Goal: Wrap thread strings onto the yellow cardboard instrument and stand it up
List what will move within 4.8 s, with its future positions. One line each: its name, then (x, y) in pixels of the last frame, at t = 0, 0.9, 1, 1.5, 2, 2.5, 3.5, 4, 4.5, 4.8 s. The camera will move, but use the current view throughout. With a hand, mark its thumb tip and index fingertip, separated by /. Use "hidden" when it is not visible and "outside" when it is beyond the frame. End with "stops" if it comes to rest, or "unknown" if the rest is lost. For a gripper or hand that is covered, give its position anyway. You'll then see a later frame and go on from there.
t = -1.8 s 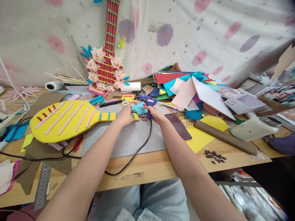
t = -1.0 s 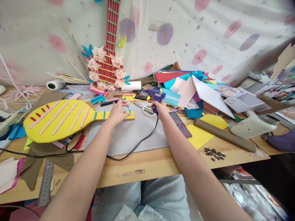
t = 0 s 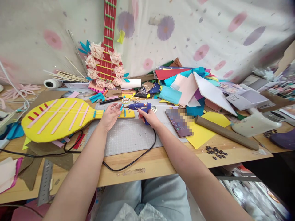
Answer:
blue hot glue gun: (142, 107) (141, 108) (141, 108) (142, 107) (142, 107) (142, 107) (154, 102) (152, 102) (147, 103) (147, 103)
small blue paper strip: (122, 107) (122, 108) (122, 108) (122, 108) (123, 108) (122, 108) (125, 99) (131, 113) stops
left hand: (121, 111)/(117, 104) (121, 112)/(118, 104) (122, 112)/(118, 104) (122, 112)/(119, 105) (122, 113)/(120, 105) (121, 112)/(120, 105) (130, 115)/(132, 102) (131, 117)/(132, 104) stops
right hand: (138, 109)/(140, 116) (137, 109)/(141, 116) (137, 109)/(141, 115) (138, 108)/(141, 115) (138, 108)/(141, 115) (137, 109)/(141, 116) (151, 100)/(149, 108) (148, 101)/(146, 107) (145, 100)/(142, 105) (144, 101)/(142, 106)

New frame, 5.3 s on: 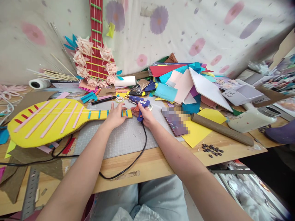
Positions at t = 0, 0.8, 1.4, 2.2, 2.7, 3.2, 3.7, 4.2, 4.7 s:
blue hot glue gun: (140, 102) (160, 94) (155, 99) (156, 102) stops
right hand: (138, 101)/(136, 107) (155, 97)/(156, 99) (152, 104)/(158, 102) (130, 114)/(126, 112) stops

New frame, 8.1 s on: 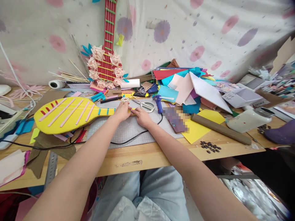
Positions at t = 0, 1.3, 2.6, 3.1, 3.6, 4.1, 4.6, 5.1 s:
left hand: (131, 113)/(131, 104) (131, 118)/(128, 104) (132, 120)/(130, 105) (131, 120)/(130, 106) (129, 116)/(128, 100) stops
right hand: (136, 114)/(130, 111) (136, 116)/(130, 111) (133, 114)/(131, 103) (131, 115)/(131, 106) stops

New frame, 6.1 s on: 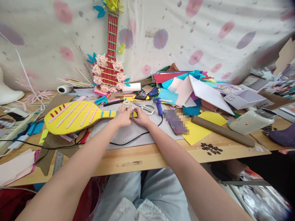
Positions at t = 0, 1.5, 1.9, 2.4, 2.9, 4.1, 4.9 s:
yellow cardboard instrument: (84, 115) (84, 115) (83, 111) (88, 110) (90, 109) (91, 107) (91, 107)
white-handled scissors: (147, 108) (144, 105) (141, 102) (144, 106) stops
white thread: hidden hidden hidden hidden (135, 104) (110, 113) (129, 109)
left hand: (128, 120)/(131, 105) (118, 120)/(119, 103) (116, 109)/(117, 98) (119, 107)/(119, 98) (122, 106)/(121, 95) (77, 95)/(76, 91) (131, 105)/(127, 103)
right hand: (132, 118)/(133, 109) (144, 107)/(143, 109) (143, 106)/(139, 105) (141, 103)/(139, 100) (136, 103)/(131, 100) (135, 120)/(135, 122) (132, 102)/(126, 111)

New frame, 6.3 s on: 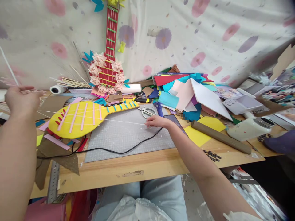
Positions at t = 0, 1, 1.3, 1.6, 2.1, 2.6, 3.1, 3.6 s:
white thread: (99, 118) (111, 123) (111, 122) (111, 121) (112, 121) (116, 117) (104, 119) (101, 104)
left hand: (48, 94)/(39, 89) (120, 104)/(120, 101) (123, 109)/(122, 101) (122, 107)/(123, 101) (123, 107)/(123, 101) (83, 93)/(88, 90) (82, 90)/(85, 77) (93, 91)/(98, 74)
right hand: (145, 126)/(148, 128) (119, 114)/(118, 110) (119, 110)/(119, 109) (121, 112)/(120, 110) (117, 111)/(118, 114) (141, 112)/(142, 116) (125, 111)/(124, 115) (101, 111)/(99, 115)

